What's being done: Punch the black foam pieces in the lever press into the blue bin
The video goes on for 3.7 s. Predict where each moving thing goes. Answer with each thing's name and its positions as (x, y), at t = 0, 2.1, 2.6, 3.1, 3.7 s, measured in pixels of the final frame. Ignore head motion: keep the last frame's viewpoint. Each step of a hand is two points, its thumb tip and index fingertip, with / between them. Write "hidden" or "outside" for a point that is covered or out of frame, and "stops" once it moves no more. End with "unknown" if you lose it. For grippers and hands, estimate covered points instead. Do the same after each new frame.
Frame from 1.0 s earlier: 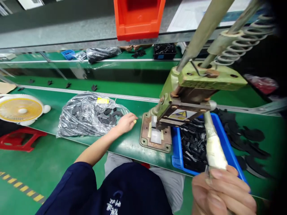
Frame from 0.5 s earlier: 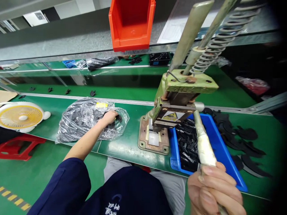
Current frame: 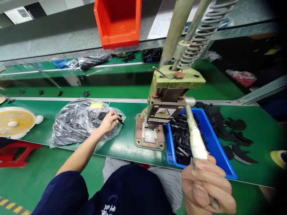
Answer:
black crescent foam piece: (118, 119) (149, 128) (149, 128) (143, 129) (139, 128)
left hand: (116, 120)/(120, 119) (146, 128)/(142, 126) (144, 127)/(142, 124) (140, 126)/(139, 125) (112, 118)/(116, 116)

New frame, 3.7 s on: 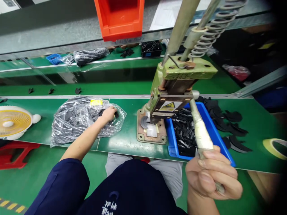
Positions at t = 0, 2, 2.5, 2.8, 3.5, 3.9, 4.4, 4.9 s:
tape-wrapped press lever: (202, 133) (205, 134) (205, 134) (206, 135) (243, 122) (276, 110) stops
black crescent foam piece: (143, 122) hidden (150, 126) (148, 124) (142, 125) (142, 135) (151, 159) (155, 164)
black crescent foam piece: hidden (145, 120) (147, 123) (146, 120) (143, 121) (144, 132) (154, 159) (155, 163)
thin black plastic strip: hidden hidden hidden hidden hidden (146, 134) (149, 139) (153, 144)
left hand: (113, 114)/(116, 113) (146, 123)/(148, 120) (146, 123)/(147, 121) (147, 124)/(145, 121) (148, 125)/(142, 122) (144, 136)/(142, 133) (148, 153)/(148, 155) (151, 160)/(153, 160)

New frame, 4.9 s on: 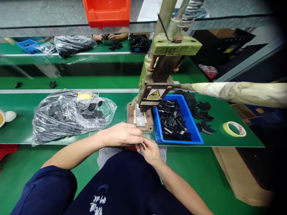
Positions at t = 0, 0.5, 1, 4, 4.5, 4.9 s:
black crescent foam piece: (143, 145) (146, 131) (148, 137) hidden hidden hidden
black crescent foam piece: (143, 146) (145, 137) (147, 143) hidden hidden hidden
thin black plastic strip: (141, 130) (145, 134) hidden hidden hidden hidden
left hand: (140, 142)/(142, 144) (140, 137)/(146, 133) (145, 146)/(143, 146) (108, 95)/(107, 94) (144, 131)/(149, 128) (141, 133)/(145, 134)
right hand: (137, 141)/(137, 147) (142, 139)/(138, 142) (139, 144)/(140, 153) unknown

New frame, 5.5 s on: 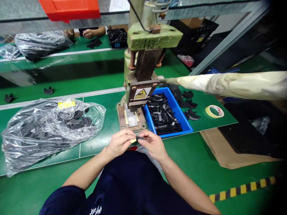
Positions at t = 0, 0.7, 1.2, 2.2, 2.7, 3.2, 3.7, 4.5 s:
tape-wrapped press lever: (220, 84) (220, 84) (220, 84) (183, 105) (168, 113) (169, 113) stops
thin black plastic strip: (139, 138) (140, 144) (126, 115) (129, 112) hidden hidden hidden hidden
left hand: (134, 140)/(138, 140) (134, 146)/(137, 146) (124, 116)/(126, 117) (124, 117)/(130, 115) (108, 116)/(111, 112) (90, 124)/(90, 121) (93, 124)/(95, 119) (90, 123)/(91, 120)
right hand: (139, 140)/(139, 137) (141, 142)/(137, 145) (159, 136)/(151, 137) (227, 148)/(203, 145) (159, 139)/(160, 141) (177, 145)/(175, 149) (179, 145)/(176, 149) (176, 144)/(174, 148)

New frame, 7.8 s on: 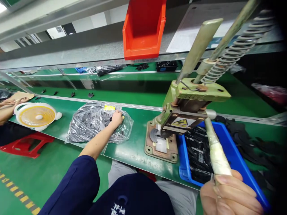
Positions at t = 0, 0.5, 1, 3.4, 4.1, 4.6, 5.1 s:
tape-wrapped press lever: hidden hidden (218, 157) hidden (217, 155) (251, 160) outside
black crescent foam piece: (153, 135) (153, 135) (153, 135) hidden (152, 136) (154, 136) (150, 141)
black crescent foam piece: hidden (120, 117) (121, 124) hidden (151, 131) (155, 131) (150, 134)
left hand: (122, 117)/(122, 116) (118, 123)/(118, 118) (119, 126)/(121, 123) unknown

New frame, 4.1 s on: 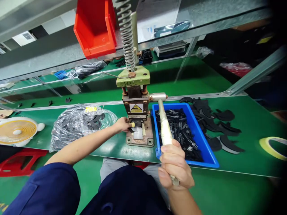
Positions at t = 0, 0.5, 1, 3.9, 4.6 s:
tape-wrapped press lever: (165, 130) (165, 127) (187, 105) stops
black crescent foam piece: (132, 128) (133, 127) (125, 132) (88, 97) (88, 97)
black crescent foam piece: (132, 124) (134, 123) (126, 126) (88, 96) (88, 96)
left hand: (135, 127)/(131, 124) (134, 126)/(129, 122) (120, 131)/(118, 127) (96, 94)/(96, 90) (128, 149)/(131, 150)
right hand: (161, 164)/(162, 170) (160, 167)/(173, 157) (129, 136)/(132, 132) unknown

